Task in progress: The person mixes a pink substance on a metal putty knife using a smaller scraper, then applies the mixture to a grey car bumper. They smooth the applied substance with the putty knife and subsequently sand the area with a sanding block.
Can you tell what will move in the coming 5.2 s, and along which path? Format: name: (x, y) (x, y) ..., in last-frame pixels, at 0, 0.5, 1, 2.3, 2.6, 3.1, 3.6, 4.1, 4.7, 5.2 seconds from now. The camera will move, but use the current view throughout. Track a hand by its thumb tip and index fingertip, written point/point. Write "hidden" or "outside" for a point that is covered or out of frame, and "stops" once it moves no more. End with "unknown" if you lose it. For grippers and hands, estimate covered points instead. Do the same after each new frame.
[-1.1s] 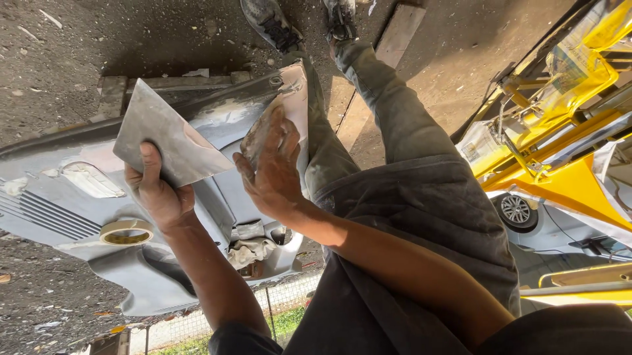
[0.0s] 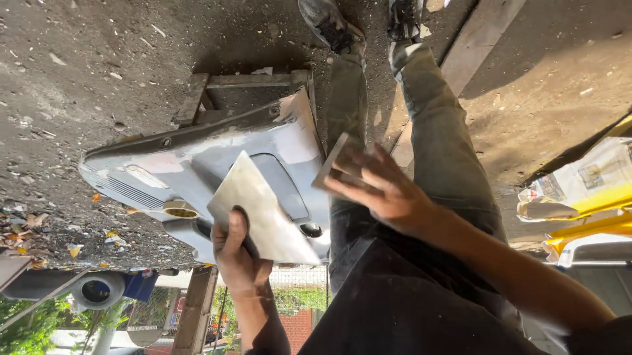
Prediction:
large metal putty knife blade: (259, 212) (250, 196) (240, 195) (285, 192) (277, 209) (266, 210) (283, 216) (358, 218) (342, 228) (306, 225)
small metal scraper: (342, 166) (321, 81) (295, 107) (364, 209) (340, 164) (309, 130) (319, 198) (392, 221) (400, 166) (373, 120)
left hand: (236, 212)/(241, 199) (230, 201)/(236, 191) (222, 202)/(235, 200) (283, 202)/(291, 195) (257, 216)/(263, 217) (249, 215)/(259, 215) (261, 215)/(270, 214) (364, 222)/(360, 213) (329, 233)/(330, 227) (295, 230)/(296, 226)
right hand: (358, 184)/(330, 175) (352, 95)/(321, 71) (323, 126)/(293, 96) (371, 235)/(345, 222) (353, 180)/(328, 164) (330, 153)/(297, 113) (344, 228)/(319, 214) (404, 243)/(384, 232) (398, 184)/(399, 159) (380, 141)/(371, 109)

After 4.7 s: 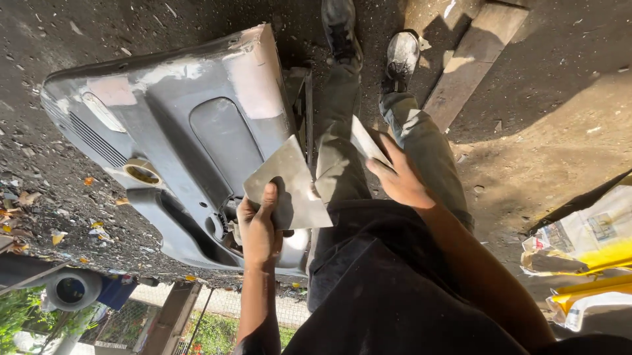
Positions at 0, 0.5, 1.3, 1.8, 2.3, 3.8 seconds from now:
large metal putty knife blade: (288, 187) (250, 180) (272, 170) (269, 172) (268, 168) (293, 169)
small metal scraper: (369, 144) (337, 73) (345, 117) (295, 48) (290, 44) (287, 27)
left hand: (271, 189)/(276, 186) (235, 181)/(239, 180) (254, 170)/(257, 170) (250, 171)/(251, 171) (250, 168)/(251, 166) (278, 166)/(283, 168)
right hand: (366, 163)/(370, 136) (342, 96)/(336, 62) (350, 151)/(339, 120) (308, 80)/(290, 37) (306, 60)/(290, 32) (303, 50)/(292, 32)

